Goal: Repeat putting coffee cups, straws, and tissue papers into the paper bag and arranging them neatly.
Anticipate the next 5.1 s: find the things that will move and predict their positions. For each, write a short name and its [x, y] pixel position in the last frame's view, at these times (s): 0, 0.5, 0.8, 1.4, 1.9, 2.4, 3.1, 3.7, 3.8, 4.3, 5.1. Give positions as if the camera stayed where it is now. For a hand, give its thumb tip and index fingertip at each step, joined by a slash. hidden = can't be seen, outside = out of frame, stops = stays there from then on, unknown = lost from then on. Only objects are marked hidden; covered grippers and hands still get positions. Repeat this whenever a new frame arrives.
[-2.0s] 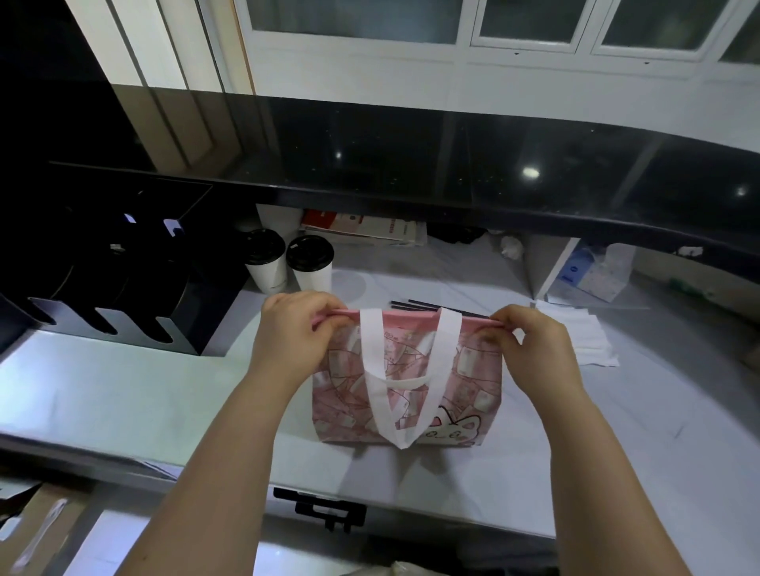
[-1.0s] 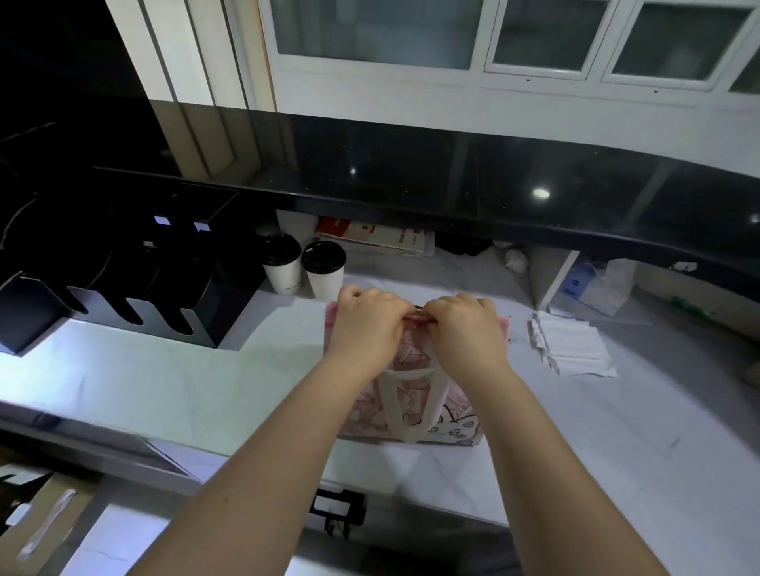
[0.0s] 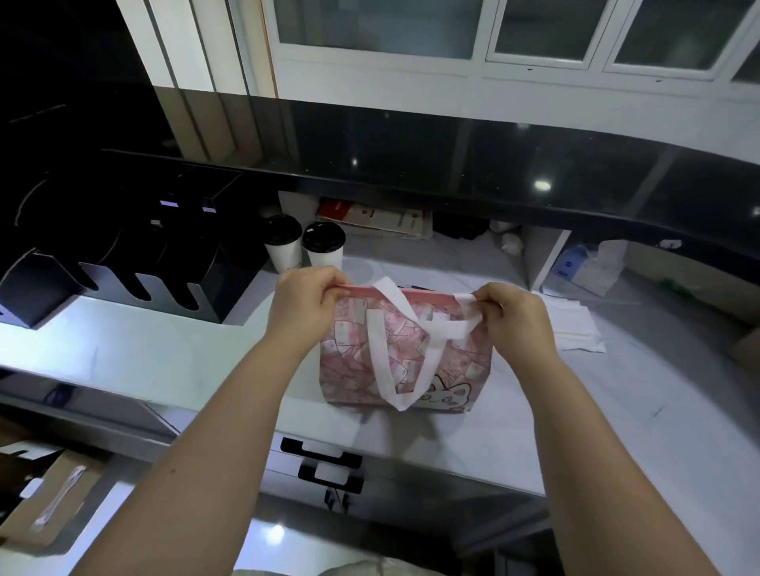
pink cat-print bag with white handles: [405, 349] [416, 337] [414, 333] [398, 321] [501, 443] hidden hidden hidden hidden hidden hidden
left hand: [340, 288]/[349, 287] [343, 281]/[347, 268] [345, 389]/[339, 360] [332, 360]/[337, 347] [387, 417]/[399, 402] outside unknown
right hand: [489, 306]/[472, 301] [499, 295]/[493, 274] [469, 391]/[480, 361] [442, 392]/[472, 366] outside unknown

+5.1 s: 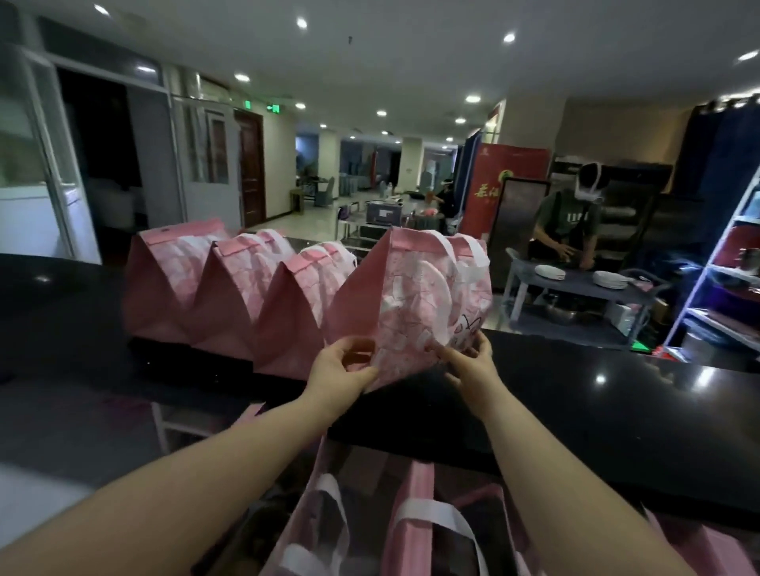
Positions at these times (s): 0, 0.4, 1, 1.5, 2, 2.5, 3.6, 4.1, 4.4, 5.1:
pink cat-print bag with white handles: [410, 306] [400, 336] [392, 324] [389, 326] [389, 326] [389, 326] [389, 326] hidden hidden hidden
pink cat-print bag with white handles: [318, 511] [318, 511] [318, 511] [318, 511] [318, 511] [247, 539] outside hidden hidden hidden
left hand: [375, 369]/[374, 348] [394, 411]/[404, 378] [346, 357]/[352, 337] [340, 358]/[343, 335] [249, 472]/[255, 451] outside unknown
right hand: [432, 345]/[467, 326] [421, 359]/[446, 342] [399, 363]/[426, 330] [384, 347]/[388, 319] [321, 421]/[294, 428] [320, 448]/[308, 456] outside unknown

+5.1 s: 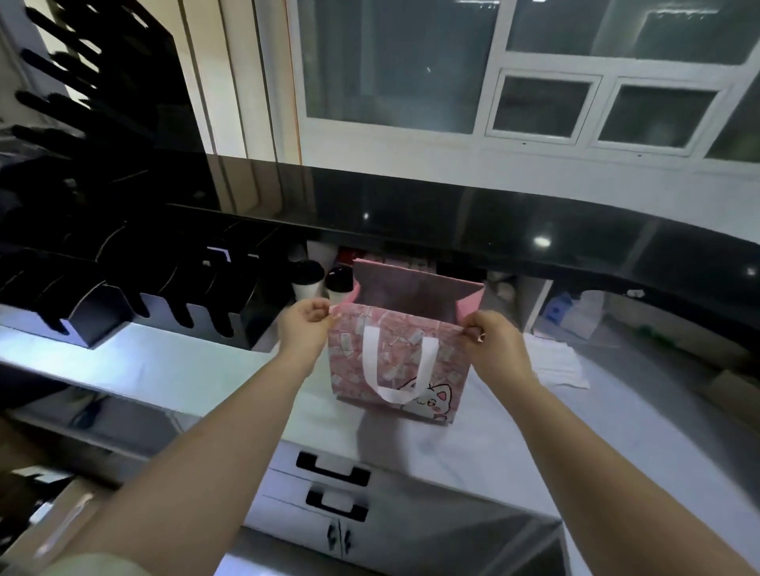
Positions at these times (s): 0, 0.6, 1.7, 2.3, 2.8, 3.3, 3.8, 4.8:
white coffee cup with black lid: [340, 284] [340, 284] [344, 282] [346, 289] [340, 290] [362, 215] [443, 249] [427, 345]
left hand: [340, 315]/[334, 308] [316, 280]/[320, 266] [291, 301]/[301, 279] [294, 296]/[307, 269] [288, 273]/[301, 249] [318, 220]/[326, 195] [383, 263]/[390, 242] [379, 369]/[391, 278]
right hand: [469, 336]/[462, 331] [384, 287]/[382, 267] [310, 289]/[324, 260] [323, 285]/[334, 271] [314, 289]/[334, 257] [326, 212]/[348, 171] [415, 244]/[446, 211] [410, 339]/[412, 293]

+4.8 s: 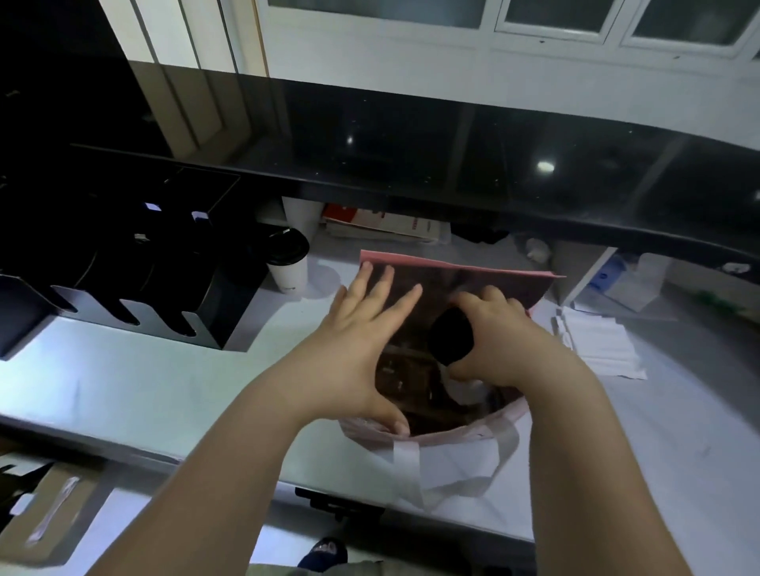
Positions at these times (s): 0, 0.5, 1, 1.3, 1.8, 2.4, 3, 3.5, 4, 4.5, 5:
pink cat-print bag with white handles: [433, 362] [447, 361] [451, 369] [446, 371] [447, 360] stops
white coffee cup with black lid: [460, 353] [389, 355] hidden hidden hidden hidden hidden hidden hidden hidden hidden
white coffee cup with black lid: [286, 260] [286, 260] [286, 260] [286, 260] [286, 260] [286, 260] [268, 246] [291, 253] [270, 273] [304, 197] [533, 264]
left hand: [409, 428]/[421, 280] [402, 421]/[403, 281] [404, 429]/[401, 293] [396, 404]/[387, 290] [327, 280]/[329, 242] [145, 320]/[145, 290] [160, 317]/[163, 294] [175, 296]/[177, 276] [190, 290]/[197, 264] [248, 238]/[253, 201] [441, 305]/[458, 281]
right hand: [447, 366]/[444, 289] [379, 376]/[388, 301] [367, 387]/[381, 321] [374, 394]/[380, 321] [389, 286]/[379, 262] [210, 309]/[208, 280] [238, 270]/[257, 229] [263, 266]/[271, 234] [227, 280]/[247, 222] [252, 202]/[274, 129] [499, 275]/[544, 193]

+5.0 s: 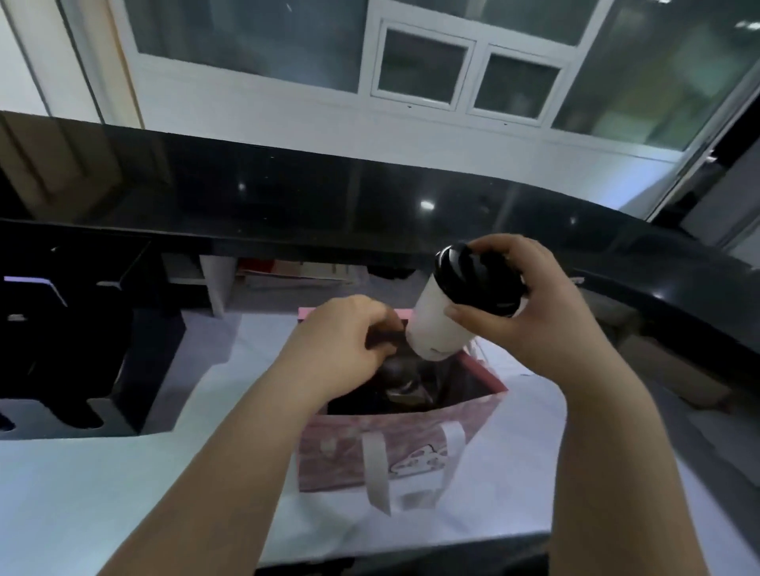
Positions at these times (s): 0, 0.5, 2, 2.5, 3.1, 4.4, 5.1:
white coffee cup with black lid: [461, 299] [447, 375] hidden hidden [425, 412] stops
bunch of black straws: hidden hidden hidden hidden hidden [389, 339] [384, 323]
left hand: [393, 343]/[403, 320] [395, 426]/[400, 320] [410, 435]/[400, 333] [373, 328]/[382, 293] [364, 277]/[377, 258] [370, 338]/[371, 334] [361, 325]/[362, 313]
right hand: [446, 314]/[466, 248] [438, 397]/[445, 330] [397, 421]/[408, 369] [414, 352]/[408, 333] [425, 274]/[418, 268] [407, 343]/[406, 337] [416, 325]/[407, 322]

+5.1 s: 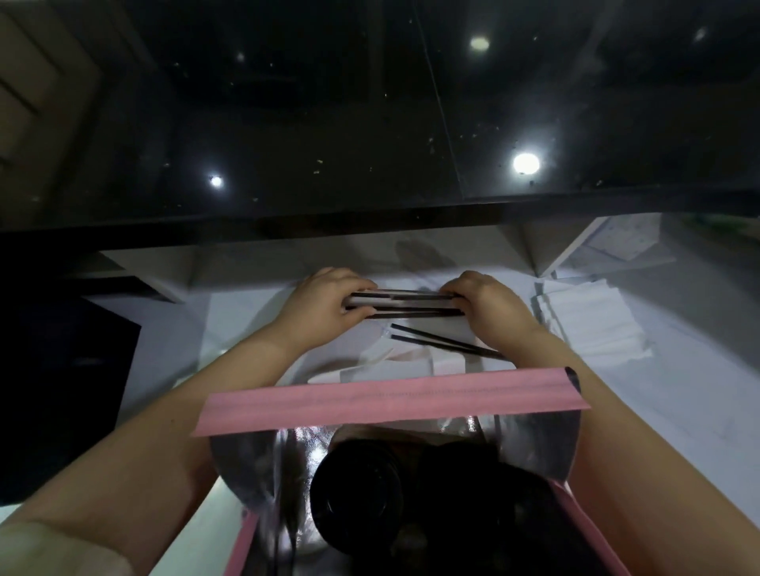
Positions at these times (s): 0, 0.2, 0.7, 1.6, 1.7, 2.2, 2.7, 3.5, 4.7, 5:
pink cat-print bag with white handles: [398, 481] [398, 481] [398, 481] [414, 459] [413, 461] [415, 441] stops
bunch of black straws: [406, 299] [429, 288] [431, 233] [353, 418] [358, 399] hidden hidden hidden hidden hidden
white tissue paper: [593, 321] [593, 321] [593, 321] [593, 321] [593, 321] [593, 321] [593, 321] [593, 321] [594, 331] [617, 329]
left hand: [371, 310]/[373, 287] [350, 306]/[354, 273] [256, 308]/[261, 247] [274, 514]/[274, 407] [280, 520]/[277, 402] [330, 507]/[357, 430] [589, 465]/[625, 410] [716, 284]/[731, 261] [593, 310]/[604, 300] [615, 305]/[635, 296]
right hand: [457, 298]/[443, 291] [473, 297]/[461, 293] [508, 276]/[511, 286] [410, 444]/[393, 436] [426, 426]/[409, 405] [427, 513]/[403, 437] [684, 554]/[670, 460] outside [603, 301]/[601, 297] [640, 305]/[645, 300]

